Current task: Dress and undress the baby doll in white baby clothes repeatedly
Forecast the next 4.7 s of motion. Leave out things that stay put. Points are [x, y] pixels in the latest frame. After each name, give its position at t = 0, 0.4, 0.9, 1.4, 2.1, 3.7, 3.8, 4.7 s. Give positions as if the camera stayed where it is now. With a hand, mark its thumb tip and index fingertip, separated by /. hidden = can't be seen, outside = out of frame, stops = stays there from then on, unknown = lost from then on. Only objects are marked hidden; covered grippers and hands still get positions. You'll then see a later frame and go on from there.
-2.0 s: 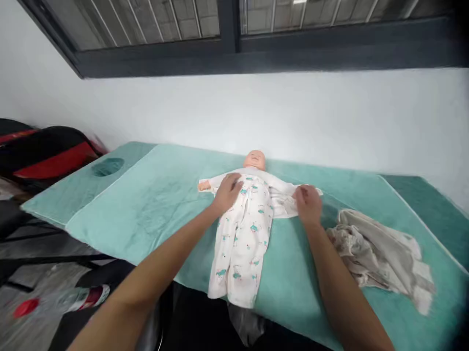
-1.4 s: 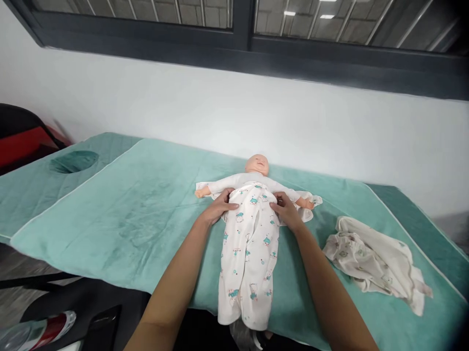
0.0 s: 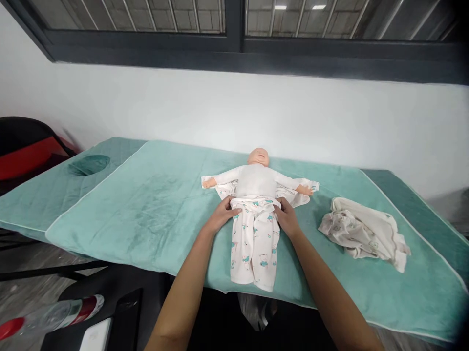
white baby pants with teal print: [254, 242] [253, 253] [253, 260] [254, 278] [211, 264] [210, 222] stops
left hand: [241, 210]/[238, 204] [238, 227]/[233, 228] [241, 298]/[241, 235] [236, 292]/[249, 266] [190, 238]/[206, 221] [249, 204]/[254, 204] [249, 203]/[254, 203] unknown
right hand: [273, 205]/[274, 209] [269, 234]/[279, 236] [261, 293]/[270, 244] [271, 287]/[271, 279] [232, 257]/[245, 240] [258, 166]/[255, 166] [257, 165]/[254, 165] [202, 160]/[209, 160]

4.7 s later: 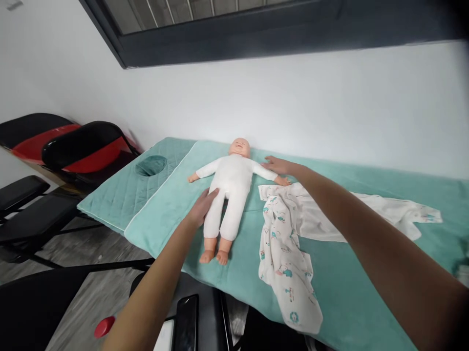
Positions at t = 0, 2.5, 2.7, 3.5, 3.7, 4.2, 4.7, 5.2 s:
cream baby shirt with brown print: outside outside outside outside outside outside [356, 267] [427, 289]
right hand: [262, 166]/[265, 165] outside outside outside outside unknown

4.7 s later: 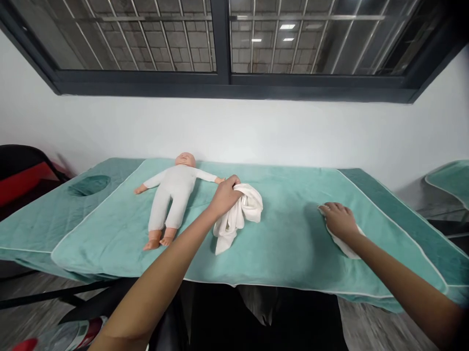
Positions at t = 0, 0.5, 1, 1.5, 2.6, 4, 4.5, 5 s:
cream baby shirt with brown print: [238, 213] [254, 207] [263, 198] [271, 215] [255, 205] [258, 201] stops
cream baby pants with brown print: [346, 240] [351, 229] stops
left hand: [241, 190]/[237, 191] [260, 188]/[252, 184] [251, 189]/[245, 187] [248, 181]/[259, 175] [231, 183]/[227, 183] [265, 188]/[265, 183] [263, 185]/[262, 181] [276, 199]/[275, 192]
right hand: [327, 216]/[318, 209] [261, 189]/[261, 185] [301, 180]/[280, 168] [269, 201]/[264, 193] [275, 183]/[280, 190] [296, 185]/[297, 188] [295, 199]/[293, 192] [309, 180]/[309, 182]

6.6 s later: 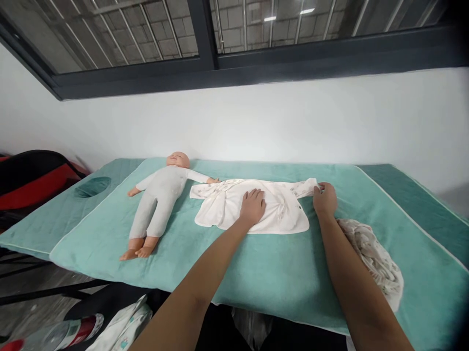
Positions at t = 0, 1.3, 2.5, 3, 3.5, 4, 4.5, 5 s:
baby doll: [164, 187] [164, 187] [162, 189] [173, 180] [253, 208] [249, 209] [250, 209] [253, 209]
cream baby shirt with brown print: [253, 206] [238, 208] [238, 208] [238, 208] [238, 208] [230, 215] [233, 214] [228, 209]
left hand: [264, 201]/[265, 192] [227, 233]/[233, 229] [150, 194]/[160, 192] [161, 191]/[169, 180] [243, 219]/[245, 206] [219, 191]/[220, 189] [220, 201]/[223, 191] [208, 180]/[211, 181]
right hand: [318, 188]/[320, 185] [277, 237]/[271, 233] [172, 168]/[176, 173] [183, 150]/[183, 151] [257, 178]/[260, 172] [225, 193]/[226, 185] [221, 192]/[223, 185] [222, 188]/[227, 184]

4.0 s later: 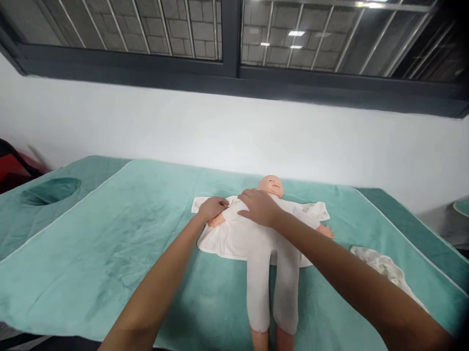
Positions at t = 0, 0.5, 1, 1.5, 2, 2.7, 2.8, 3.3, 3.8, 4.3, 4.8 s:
baby doll: [272, 232] [269, 229] [271, 230] [272, 233] [278, 228] [280, 221] [274, 221] [272, 224] [276, 224] [281, 225] [267, 224]
cream baby shirt with brown print: [238, 234] [242, 234] [238, 229] [240, 228] [240, 224] [238, 219] [239, 212] [255, 213] [245, 211] [280, 228] [277, 233]
left hand: [227, 206]/[228, 204] [229, 218]/[231, 206] [219, 193]/[220, 194] [238, 202]/[238, 203] [237, 204]/[236, 205] [247, 195]/[245, 197] [252, 186]/[251, 188] [278, 211]/[273, 202] [247, 221]/[244, 225] [289, 224]/[291, 223] [285, 201]/[289, 196]
right hand: [240, 210]/[241, 201] [234, 208]/[234, 200] [235, 204]/[238, 199] [237, 204]/[240, 204] [295, 204]/[298, 223] [278, 215]/[287, 199] [276, 215]/[284, 199] [275, 213]/[278, 205] unknown

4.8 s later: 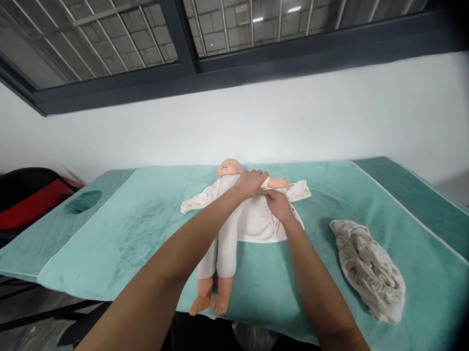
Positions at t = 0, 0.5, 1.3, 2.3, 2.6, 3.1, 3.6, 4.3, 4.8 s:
baby doll: [226, 209] [220, 209] [238, 207] stops
cream baby shirt with brown print: [256, 216] [262, 214] [244, 203] [235, 209] [228, 208] [212, 190] [209, 197] [181, 227] [181, 227]
left hand: [260, 186]/[264, 180] [250, 187]/[257, 185] [256, 176]/[256, 182] [225, 180]/[227, 175] [212, 198]/[215, 205] [210, 193]/[212, 193] [197, 199]/[196, 191] [194, 206]/[196, 201] [196, 209]/[198, 200]
right hand: [266, 197]/[260, 196] [286, 183]/[287, 192] [239, 218]/[232, 198] [250, 211]/[246, 217] [251, 203]/[256, 213] [261, 191]/[260, 193] [274, 189]/[273, 196] [339, 243]/[349, 246] [338, 235]/[351, 244]

